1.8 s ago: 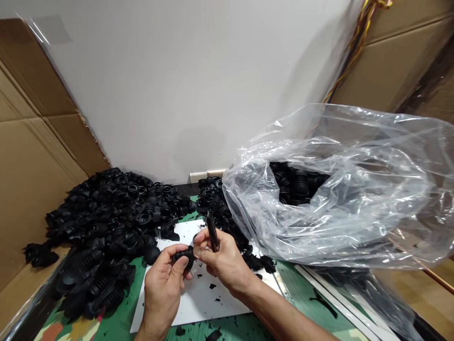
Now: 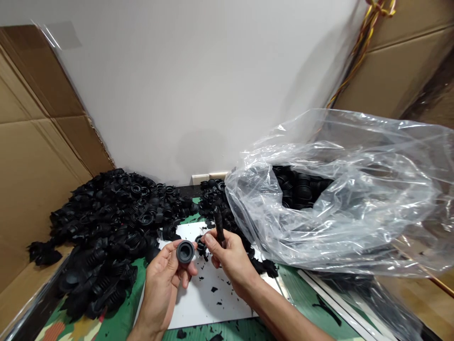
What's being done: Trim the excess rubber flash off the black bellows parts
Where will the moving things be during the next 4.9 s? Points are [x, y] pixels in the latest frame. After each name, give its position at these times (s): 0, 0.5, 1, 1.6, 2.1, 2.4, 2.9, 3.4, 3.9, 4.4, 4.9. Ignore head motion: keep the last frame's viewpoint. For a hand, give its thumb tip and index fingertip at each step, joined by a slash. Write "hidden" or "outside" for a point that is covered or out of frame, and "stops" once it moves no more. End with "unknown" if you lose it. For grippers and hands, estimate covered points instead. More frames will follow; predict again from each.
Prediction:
black trimming tool: [219, 227] [209, 236] [217, 231] [220, 234] [221, 231] [222, 231] [214, 241] [227, 227] [223, 229] [222, 230] [213, 241]
black rubber bellows: [185, 252] [197, 257] [198, 253] [198, 260] [201, 260] [201, 259] [203, 262] [206, 253] [202, 253] [201, 255] [205, 262]
left hand: [184, 248]/[188, 245] [195, 250]/[193, 245] [192, 253]/[191, 256] [189, 259]/[195, 271] [192, 256]/[196, 269] [192, 255]/[197, 264] [194, 259]/[200, 271] [186, 260]/[186, 288] [190, 257]/[197, 262] [192, 254]/[198, 260] [196, 263]/[202, 276]
right hand: [202, 234]/[206, 244] [196, 249]/[201, 254] [198, 247]/[202, 242] [198, 251]/[203, 247] [200, 251]/[204, 246] [201, 248]/[204, 245] [203, 253]/[205, 258] [207, 243]/[213, 237] [203, 246]/[206, 240] [202, 247]/[205, 241] [203, 252]/[201, 253]

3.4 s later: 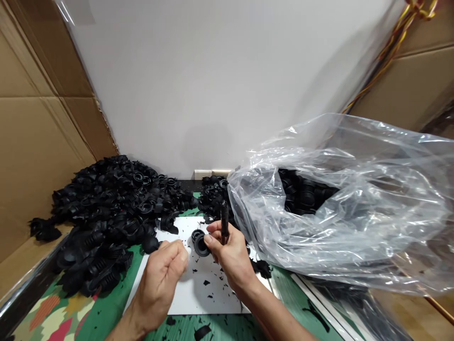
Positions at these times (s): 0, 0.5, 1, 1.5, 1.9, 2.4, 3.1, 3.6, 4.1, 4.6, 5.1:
black trimming tool: [225, 223] [221, 224] [219, 225] [210, 234] [221, 225] [221, 225] [219, 225] [220, 223] [219, 223] [215, 232] [220, 226]
left hand: [182, 250]/[179, 276] [186, 248]/[193, 253] [188, 245]/[193, 251] [191, 254]/[195, 267] [188, 248]/[193, 260] [189, 248]/[194, 254] [184, 238]/[185, 253] [194, 242]/[183, 239] [190, 246]/[189, 246] [195, 245]/[194, 246] [197, 246]/[196, 246]
right hand: [204, 236]/[209, 231] [199, 238]/[203, 233] [198, 239]/[202, 234] [199, 244]/[197, 245] [202, 238]/[203, 234] [200, 239]/[202, 234] [208, 234]/[208, 234] [200, 238]/[203, 234] [198, 237]/[201, 236] [198, 240]/[198, 241] [199, 236]/[201, 236]

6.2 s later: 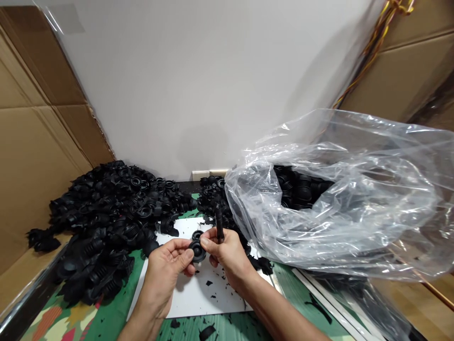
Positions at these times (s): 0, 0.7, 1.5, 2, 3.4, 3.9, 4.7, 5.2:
black trimming tool: [219, 224] [239, 219] [235, 217] [234, 215] [339, 177] [249, 221] [232, 225] [234, 222]
black rubber bellows: [197, 250] [193, 250] [188, 246] [188, 244] hidden hidden hidden hidden
black rubber bellows: [198, 236] [198, 236] [198, 236] [198, 236] [198, 236] [191, 236] [186, 240] [176, 244]
left hand: [196, 248]/[191, 246] [191, 246]/[186, 246] [187, 245]/[181, 243] [187, 243]/[181, 241] [174, 235]/[180, 237] [194, 247]/[194, 238] [192, 245]/[188, 241] [177, 242]/[176, 243]
right hand: [198, 239]/[203, 242] [221, 221]/[208, 230] [212, 217]/[212, 229] [214, 214]/[209, 230] [345, 182]/[328, 164] [233, 233]/[224, 231] [204, 227]/[202, 230] [218, 220]/[217, 229]

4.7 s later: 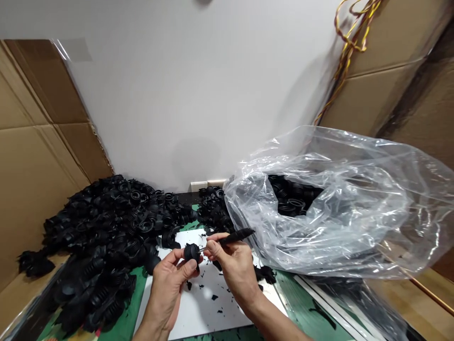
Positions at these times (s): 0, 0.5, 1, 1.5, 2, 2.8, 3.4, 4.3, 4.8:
black trimming tool: [236, 236] [237, 232] [237, 229] [211, 243] [215, 242] [218, 229] [208, 247] [210, 242] [215, 239]
black rubber bellows: [192, 253] [183, 258] [189, 255] [193, 254] [198, 261] [195, 258] [196, 256] [195, 257] [202, 259]
left hand: [198, 258]/[194, 254] [185, 256]/[183, 256] [191, 254]/[187, 258] [195, 254]/[189, 262] [208, 269]/[201, 254] [199, 260]/[199, 249] [195, 254]/[193, 241] [194, 251]/[198, 246] [203, 255]/[202, 254]
right hand: [209, 239]/[208, 242] [222, 231]/[221, 240] [217, 235]/[216, 247] [202, 254]/[198, 257] [206, 250]/[207, 259] [218, 234]/[219, 243] [202, 254]/[204, 261] [202, 254]/[200, 249] [212, 244]/[214, 257]

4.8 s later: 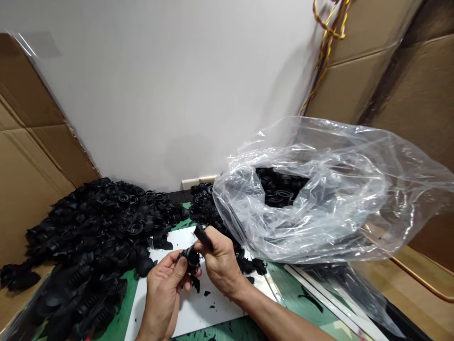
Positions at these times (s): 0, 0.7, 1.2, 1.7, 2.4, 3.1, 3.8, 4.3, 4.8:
black trimming tool: [204, 238] [207, 237] [192, 251] [193, 260] [195, 275] [203, 254] [219, 224] [204, 257] [232, 217]
black rubber bellows: [190, 260] [167, 251] [174, 252] [169, 252] [178, 257] [186, 258] [186, 268] [186, 256] [216, 289]
left hand: [191, 255]/[192, 254] [163, 251]/[167, 248] [171, 252]/[172, 242] [167, 249]/[167, 247] [173, 249]/[179, 263] [187, 254]/[181, 262] [186, 262]/[188, 266] [190, 248]/[188, 254] [208, 269]/[205, 270]
right hand: [200, 244]/[203, 256] [198, 238]/[202, 249] [184, 261]/[186, 257] outside [203, 263]/[180, 259] [191, 250]/[195, 261] [212, 225]/[210, 232] [195, 251]/[192, 256] [217, 221]/[216, 232]

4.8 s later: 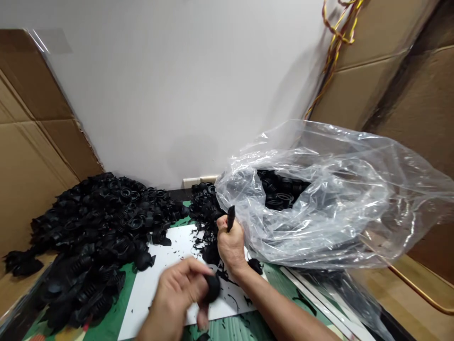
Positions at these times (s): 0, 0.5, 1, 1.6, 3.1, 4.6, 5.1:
black trimming tool: [231, 218] [210, 236] [208, 239] [210, 235] [208, 234] [206, 238] [209, 238]
black rubber bellows: [211, 286] [182, 254] [189, 252] [188, 254] [191, 254] [188, 253] [189, 256]
left hand: [204, 266]/[201, 267] [180, 240]/[180, 257] [191, 253]/[191, 244] [187, 253]/[180, 248] [191, 259]/[187, 247] [195, 262]/[186, 240] [189, 258]/[187, 250]
right hand: [216, 221]/[214, 232] [200, 234]/[197, 244] [194, 246]/[197, 253] [193, 245]/[199, 250] [193, 240]/[206, 251] [190, 252]/[197, 255] [192, 248]/[205, 255]

